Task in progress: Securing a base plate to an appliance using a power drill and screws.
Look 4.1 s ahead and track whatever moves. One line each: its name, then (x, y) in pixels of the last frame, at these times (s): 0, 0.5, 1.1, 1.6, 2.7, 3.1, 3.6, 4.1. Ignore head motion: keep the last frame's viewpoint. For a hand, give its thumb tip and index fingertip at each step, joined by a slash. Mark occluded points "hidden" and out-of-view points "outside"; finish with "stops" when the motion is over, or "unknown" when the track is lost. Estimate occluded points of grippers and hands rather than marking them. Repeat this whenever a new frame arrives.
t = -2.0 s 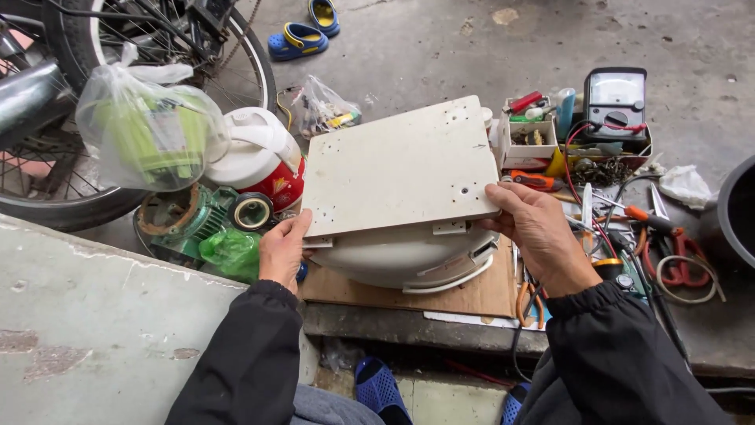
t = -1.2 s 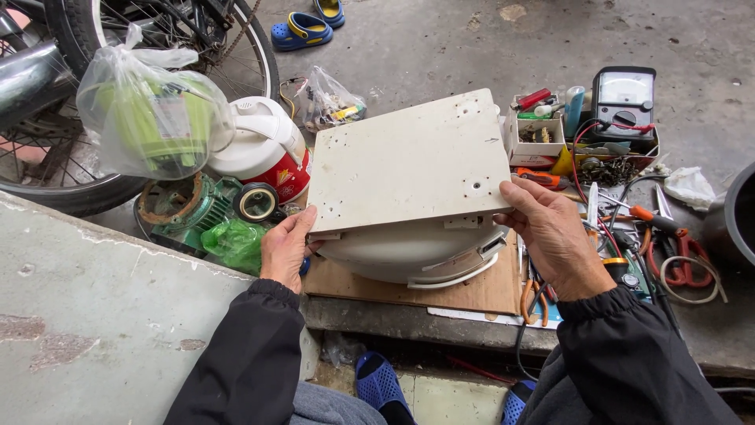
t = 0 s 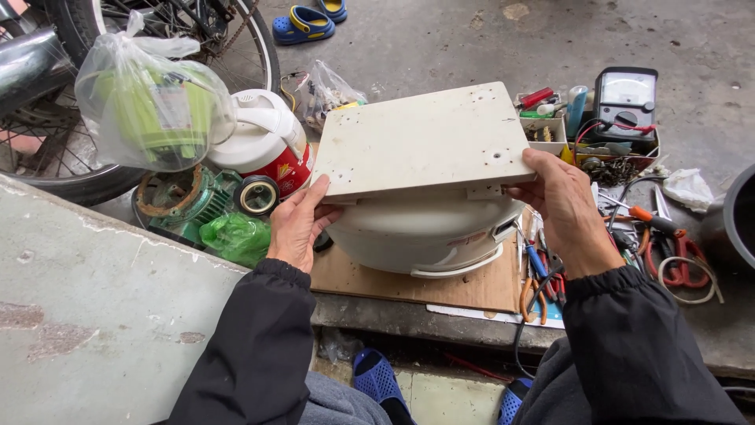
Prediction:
white rectangular base plate: (421, 142) (434, 133) (433, 132) (431, 133) (424, 141) (413, 159) (405, 175) (406, 173)
left hand: (328, 177)/(327, 187) (341, 150)/(339, 161) (336, 152)/(334, 162) (335, 157)/(332, 167) (327, 169)/(326, 177) (319, 198)/(317, 203) (316, 225)/(299, 236) (424, 221)/(429, 225)
right hand: (528, 153)/(521, 152) (548, 138)/(539, 151) (546, 138)/(537, 146) (544, 139)/(533, 145) (535, 156)/(527, 157) (514, 182)/(510, 173) (506, 206)/(500, 193) (503, 205)/(492, 192)

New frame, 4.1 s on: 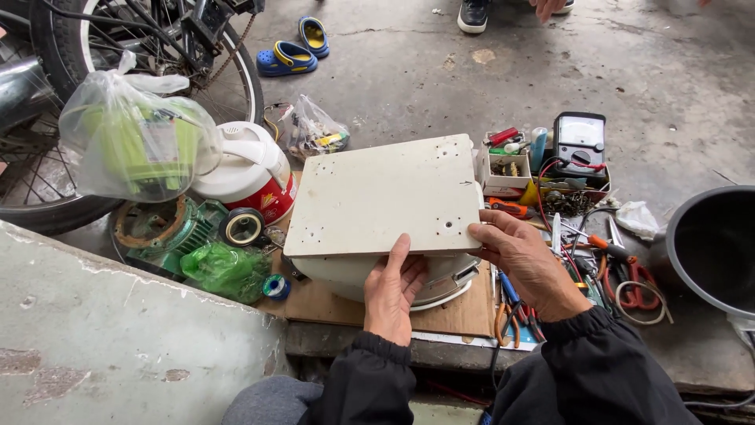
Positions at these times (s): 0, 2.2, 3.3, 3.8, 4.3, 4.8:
white rectangular base plate: (387, 197) (371, 192) (366, 187) (359, 185) (361, 186) (365, 187)
yellow and black cordless drill: hidden hidden (560, 115) (482, 88) (488, 91) (492, 95)
left hand: (404, 243)/(409, 246) (399, 224)/(394, 235) (392, 223)/(391, 236) (385, 222)/(384, 235) (389, 222)/(386, 232) (395, 224)/(388, 233)

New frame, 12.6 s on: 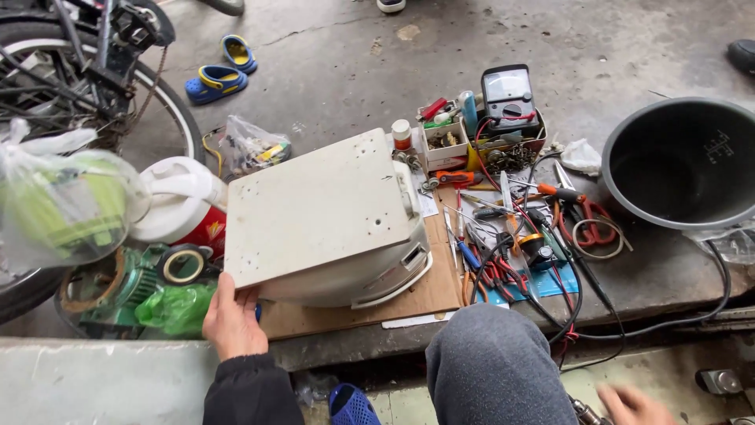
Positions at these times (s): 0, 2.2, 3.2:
white rectangular base plate: (316, 208) (298, 218) (299, 229)
left hand: (224, 280)/(231, 272) (263, 331)/(272, 317) (288, 330)/(279, 314)
right hand: (602, 393)/(606, 392) (458, 205)/(453, 196) (269, 295)/(276, 294)

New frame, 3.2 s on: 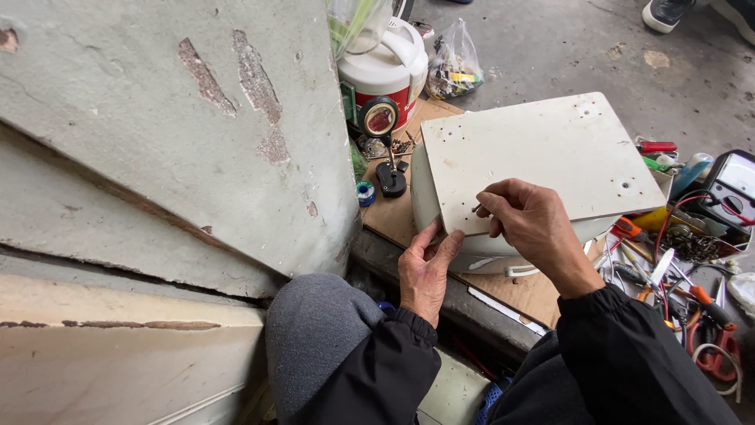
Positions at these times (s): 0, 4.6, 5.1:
white rectangular base plate: (537, 163) (523, 164) (521, 165)
right hand: (483, 197)/(479, 202) (623, 218)/(621, 180) unknown

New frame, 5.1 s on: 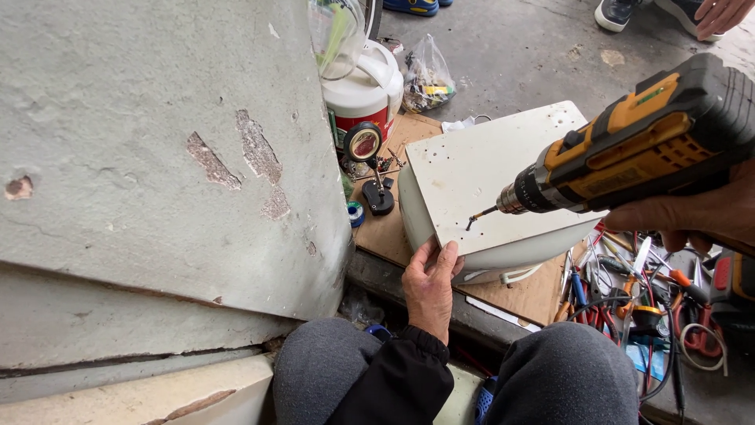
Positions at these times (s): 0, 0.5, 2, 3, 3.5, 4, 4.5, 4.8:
white rectangular base plate: (501, 177) (501, 179) (499, 194) (497, 190) stops
yellow and black cordless drill: (637, 145) (639, 146) (539, 122) (536, 130) (544, 123) (539, 130) stops

